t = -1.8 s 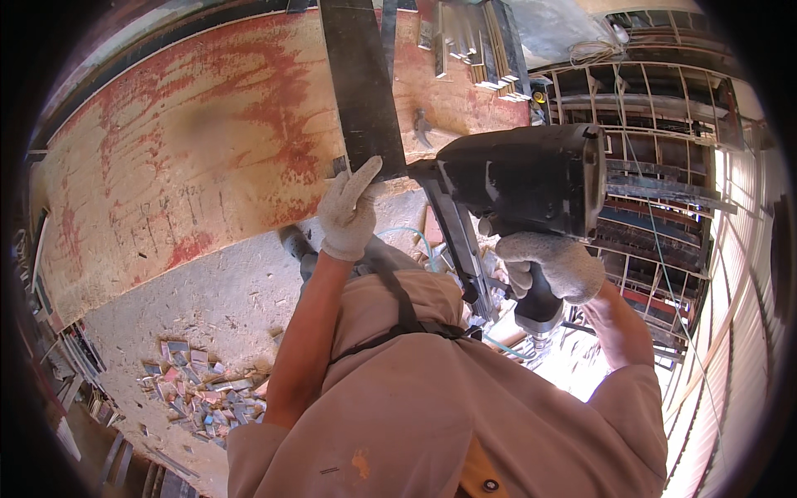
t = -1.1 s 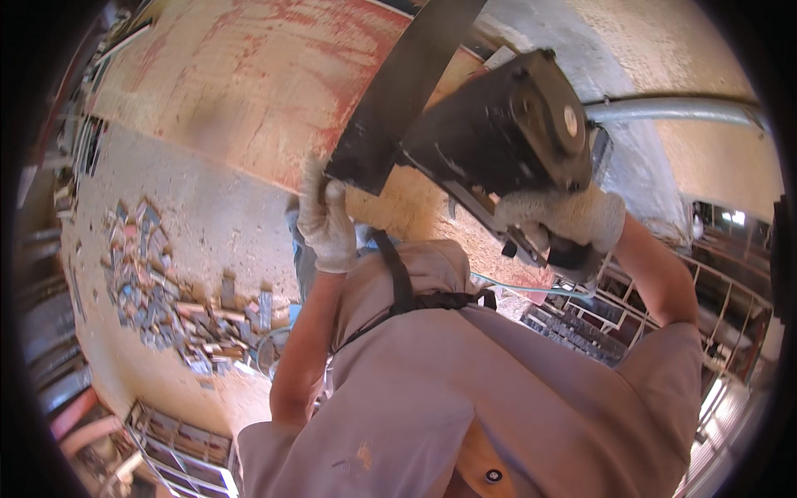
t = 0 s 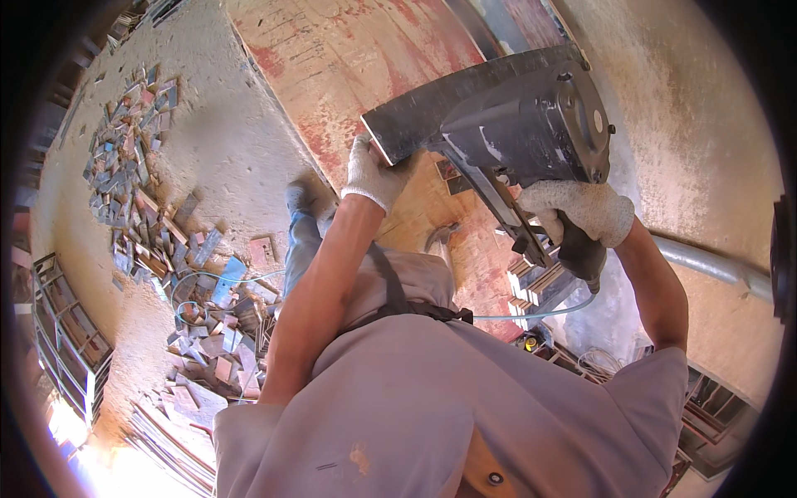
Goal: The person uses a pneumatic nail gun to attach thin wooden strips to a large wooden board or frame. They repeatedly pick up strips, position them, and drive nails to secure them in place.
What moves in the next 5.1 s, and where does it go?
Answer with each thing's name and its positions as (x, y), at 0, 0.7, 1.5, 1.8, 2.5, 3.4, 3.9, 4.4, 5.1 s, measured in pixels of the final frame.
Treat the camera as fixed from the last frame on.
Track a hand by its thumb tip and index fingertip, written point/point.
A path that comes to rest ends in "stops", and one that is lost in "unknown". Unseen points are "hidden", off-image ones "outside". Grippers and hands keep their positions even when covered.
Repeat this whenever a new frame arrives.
black pneumatic nail gun: (529, 149) (526, 155) (604, 143) (619, 93) (622, 88) (624, 79) (620, 152) (385, 275) (312, 16)
left hand: (367, 136)/(391, 121) (373, 135)/(390, 124) (434, 42)/(428, 42) (538, 59)/(533, 63) (539, 76)/(533, 77) (547, 68)/(535, 69) (539, 74)/(531, 74) (304, 92)/(304, 89) (167, 18)/(168, 16)
right hand: (535, 209)/(520, 205) (532, 208)/(521, 193) (590, 160)/(592, 174) (604, 98)/(604, 105) (613, 85)/(612, 88) (609, 95)/(615, 103) (591, 170)/(588, 169) (364, 278)/(367, 277) (312, 29)/(330, 28)

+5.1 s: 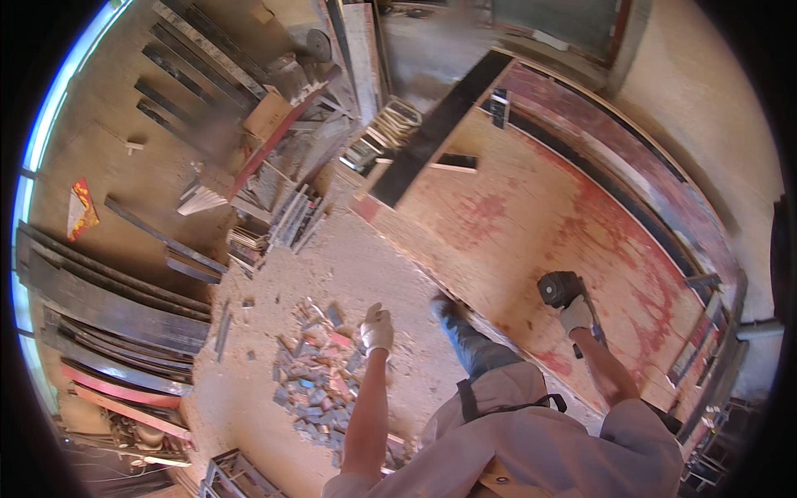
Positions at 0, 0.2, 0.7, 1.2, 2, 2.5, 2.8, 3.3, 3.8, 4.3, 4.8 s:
black pneumatic nail gun: (567, 299) (544, 275) (534, 274) stops
black-faced wooden strip: (438, 161) (438, 161) (438, 161) (436, 164) (385, 230) (397, 214) (401, 215) (404, 210) (397, 222) (388, 207) (373, 185)
left hand: (386, 313)/(381, 306) (368, 273)/(361, 265) (392, 184)/(394, 151) (391, 177)/(396, 172) (379, 247)/(389, 212) (403, 228)/(412, 199) (405, 226)/(413, 190) (407, 221)/(416, 191) (404, 217)/(415, 186) (396, 226)/(409, 198) (384, 226)/(395, 200)
right hand: (565, 306)/(578, 299) (541, 286)/(556, 271) (497, 322)/(517, 317) (418, 295)/(433, 298) (409, 235)/(405, 236) (414, 207)/(426, 219) (421, 215)/(427, 222) (419, 214)/(428, 224) (416, 218)/(427, 225) (413, 222)/(423, 227) (510, 292)/(547, 282)

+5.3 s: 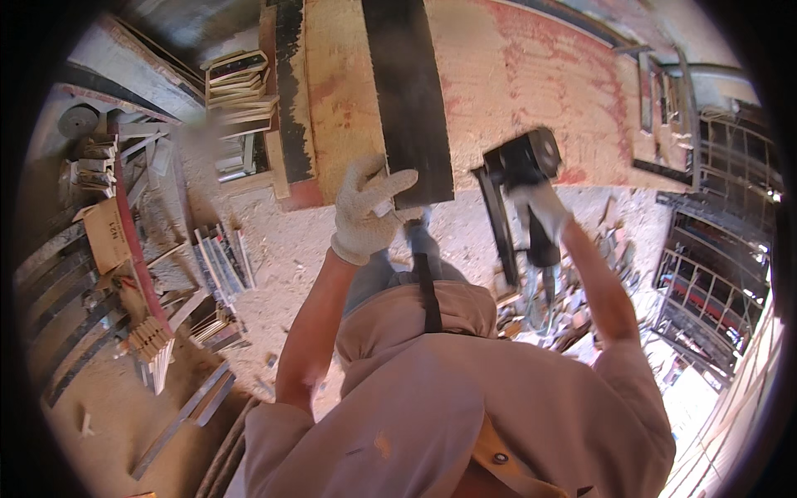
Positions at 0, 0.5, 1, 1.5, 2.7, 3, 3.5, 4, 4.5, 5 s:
black pneumatic nail gun: (519, 187) (536, 267) (526, 268) (509, 269) (526, 226) (526, 233) (521, 243) (583, 123) outside outside
black-faced wooden strip: (389, 205) (391, 197) (395, 193) (399, 180) (410, 171) (414, 171) (407, 172) (402, 168) stops
left hand: (421, 213)/(410, 176) (421, 205)/(422, 171) (424, 210)/(424, 169) (421, 203)/(397, 138) (424, 187)/(421, 159) (426, 185)/(424, 154) (424, 191)/(417, 162) (363, 81)/(366, 66) outside outside
right hand: (512, 193)/(509, 196) (584, 378)/(510, 308) (556, 373)/(503, 301) (541, 361)/(482, 311) (559, 273)/(535, 244) (550, 274)/(533, 250) (540, 284)/(530, 270) (578, 161)/(578, 175) outside outside

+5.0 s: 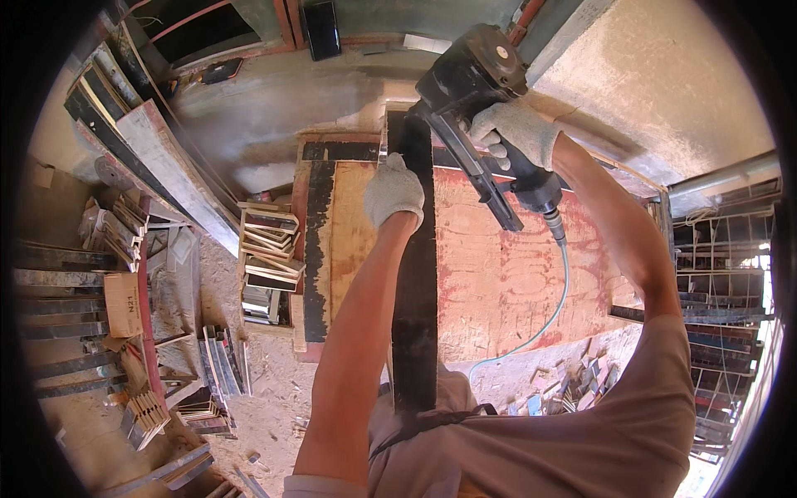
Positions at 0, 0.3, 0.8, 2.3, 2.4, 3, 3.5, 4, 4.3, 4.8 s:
black pneumatic nail gun: (479, 110) (488, 119) (479, 127) (488, 472) (504, 464) (629, 339) (627, 286) (650, 291) stops
long red board frame with black end planks: (580, 161) (580, 161) (580, 161) (580, 161) (580, 161) (580, 161) (580, 161) (596, 175) (600, 172) (630, 291)
left hand: (400, 165)/(396, 173) (397, 167)/(390, 170) (391, 168)/(386, 172) (470, 257)/(455, 247) (491, 300)/(475, 294) (550, 322)/(545, 324) (552, 294)/(548, 300) (530, 108)/(509, 124) (522, 106)/(519, 117) (615, 334)/(604, 320)
right hand: (476, 136)/(487, 142) (484, 145)/(482, 144) (483, 164)/(483, 164) (459, 474)/(456, 473) (485, 460)/(481, 462) (612, 350)/(615, 346) (611, 295)/(622, 282) (659, 327)/(650, 326) (654, 335)/(649, 334) (667, 333)/(659, 321)

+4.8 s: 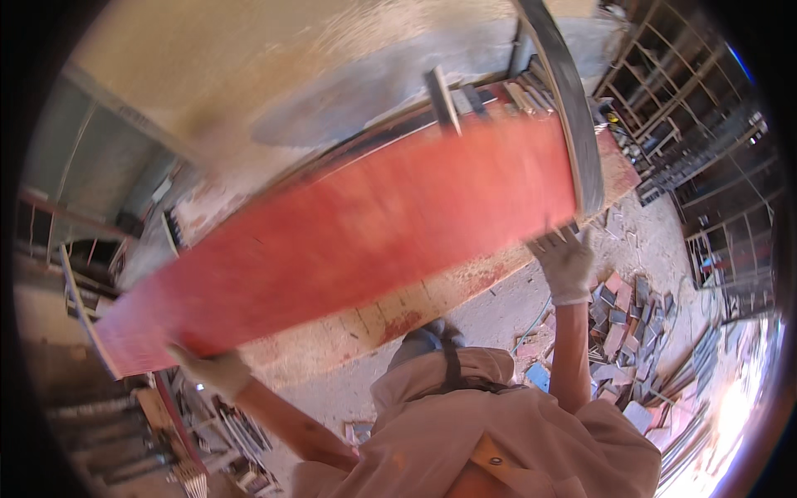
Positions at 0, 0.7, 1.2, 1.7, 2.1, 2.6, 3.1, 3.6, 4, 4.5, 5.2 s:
long red board frame with black end planks: (361, 237) (406, 326) (413, 319) stops
small dark wood block: hidden hidden hidden hidden hidden outside (384, 494) outside outside outside (416, 421)
small black wood offcut: hidden hidden hidden hidden outside outside outside outside outside outside (262, 341)
left hand: (192, 330)/(175, 324) (306, 347)/(317, 343) (374, 397)/(378, 393) (409, 475)/(408, 473) outside/(413, 493) (368, 486)/(369, 480) outside outside outside outside (298, 369)/(261, 346)
right hand: (583, 225)/(556, 216) (523, 260)/(510, 267) (525, 325)/(519, 331) (396, 352)/(401, 353) (305, 415)/(311, 410) (348, 460)/(348, 458) (392, 470)/(385, 468) (390, 496)/(384, 491) outside outside (459, 397)/(449, 389)

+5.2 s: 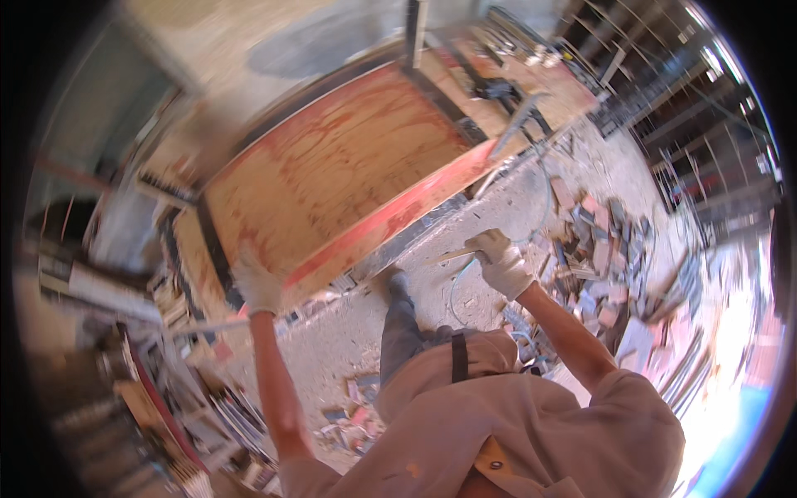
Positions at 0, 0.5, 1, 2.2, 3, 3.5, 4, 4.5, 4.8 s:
black pneumatic nail gun: (508, 97) (508, 97) (501, 88) (532, 183) (514, 188) (508, 194) (501, 194) (501, 197) (459, 246)
small dark wood block: (451, 255) (458, 141) (484, 138) (493, 140) (488, 144) (476, 150) stops
small black wood offcut: (249, 261) (305, 236) stops
left hand: (294, 270)/(252, 245) (458, 169)/(447, 163) (479, 159)/(471, 162) (479, 159)/(464, 159) (466, 166)/(454, 158) (445, 180)/(430, 170) (447, 178)/(432, 171) (440, 185)/(428, 174) (285, 243)/(270, 235)
right hand: (479, 255)/(468, 245) (522, 192)/(524, 180) (513, 117)/(520, 107) (515, 204)/(520, 216) (499, 201)/(501, 210) (494, 208)/(497, 220) (490, 211)/(487, 214) (497, 224)/(498, 240) (489, 283)/(492, 301)

